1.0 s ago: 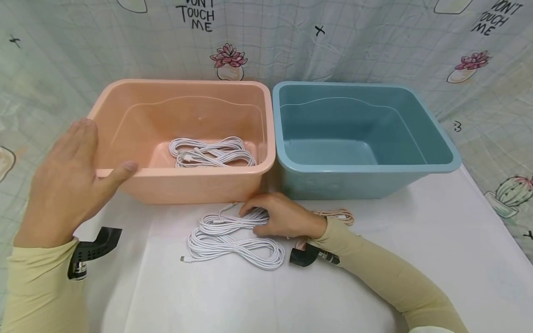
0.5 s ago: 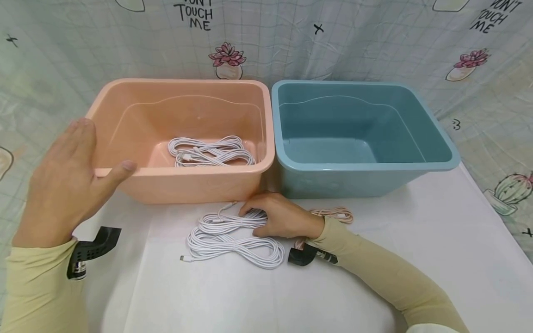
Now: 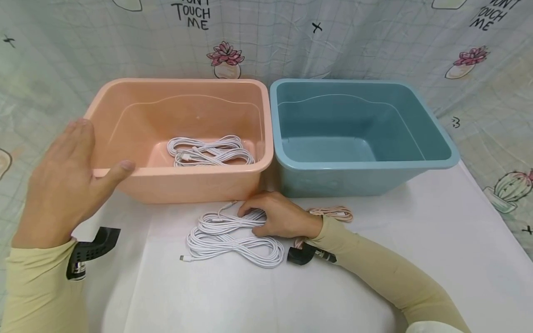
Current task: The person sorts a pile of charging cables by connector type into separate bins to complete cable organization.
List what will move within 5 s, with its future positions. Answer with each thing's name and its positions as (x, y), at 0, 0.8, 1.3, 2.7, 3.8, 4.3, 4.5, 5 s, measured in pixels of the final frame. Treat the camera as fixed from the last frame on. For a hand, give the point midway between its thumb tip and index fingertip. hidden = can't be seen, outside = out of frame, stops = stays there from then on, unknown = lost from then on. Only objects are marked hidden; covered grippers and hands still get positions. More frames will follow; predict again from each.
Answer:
white charging cable bundle: (232, 221) (233, 222) (232, 225) (227, 230) (216, 236) (208, 239) (205, 239) (198, 231)
left hand: (105, 141) (107, 146) (107, 149) (109, 151) (104, 142) (104, 141) (105, 142) (108, 145)
right hand: (244, 223) (244, 223) (244, 223) (239, 229) (232, 233) (227, 234) (226, 233) (223, 227)

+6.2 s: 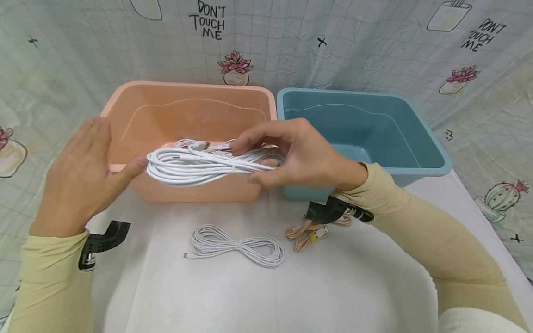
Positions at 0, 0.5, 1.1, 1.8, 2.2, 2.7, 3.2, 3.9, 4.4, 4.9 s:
white charging cable bundle: (216, 164) (216, 139) (211, 120) (195, 98) (189, 94) (186, 100) (182, 98) (192, 110) (206, 122) (213, 147)
right hand: (241, 165) (238, 142) (231, 125) (212, 106) (203, 103) (196, 106) (191, 105) (196, 114) stops

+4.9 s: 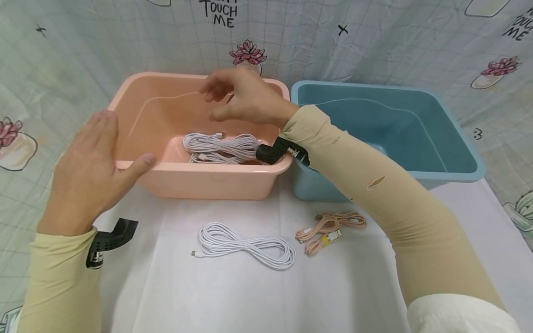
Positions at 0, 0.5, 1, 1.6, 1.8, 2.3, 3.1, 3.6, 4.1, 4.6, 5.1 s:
right hand: (205, 106) (202, 102) (199, 107) (198, 138) (198, 153) (208, 190) (219, 240) (223, 251) (224, 255) (227, 255) (228, 261)

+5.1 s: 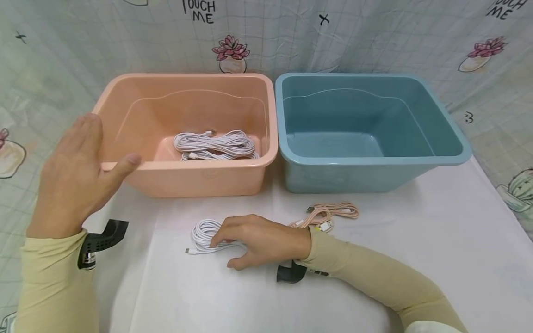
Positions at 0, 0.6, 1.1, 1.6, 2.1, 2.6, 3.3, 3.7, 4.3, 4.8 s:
right hand: (218, 257) (222, 250) (224, 245) (228, 242) (230, 239) (229, 241) (228, 243) (227, 241) (224, 240) (222, 235)

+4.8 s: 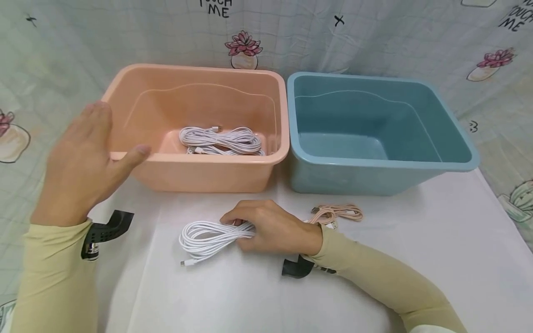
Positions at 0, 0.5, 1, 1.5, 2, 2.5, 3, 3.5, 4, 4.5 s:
white charging cable bundle: (239, 231) (237, 227) (234, 222) (231, 216) (225, 209) (222, 197) (218, 179) (215, 158) (215, 141) (213, 124)
left hand: (125, 136) (124, 131) (124, 129) (124, 125) (126, 137) (126, 135) (124, 127) (120, 124) (126, 138) (126, 137)
right hand: (228, 232) (228, 228) (226, 221) (222, 215) (219, 209) (216, 196) (210, 180) (213, 155) (209, 140) (211, 118)

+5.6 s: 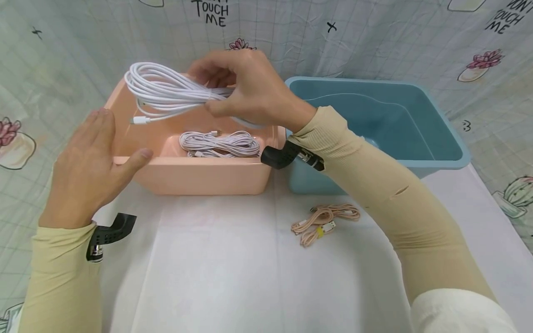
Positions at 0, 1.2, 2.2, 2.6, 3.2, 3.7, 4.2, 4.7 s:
white charging cable bundle: (201, 95) (199, 90) (204, 99) (204, 98) (218, 144) stops
left hand: (124, 129) (126, 129) (125, 129) (126, 129) (126, 128) (125, 129) (127, 133) (136, 137)
right hand: (197, 91) (194, 86) (199, 98) (199, 97) (196, 101) (190, 97) (191, 100) (223, 101)

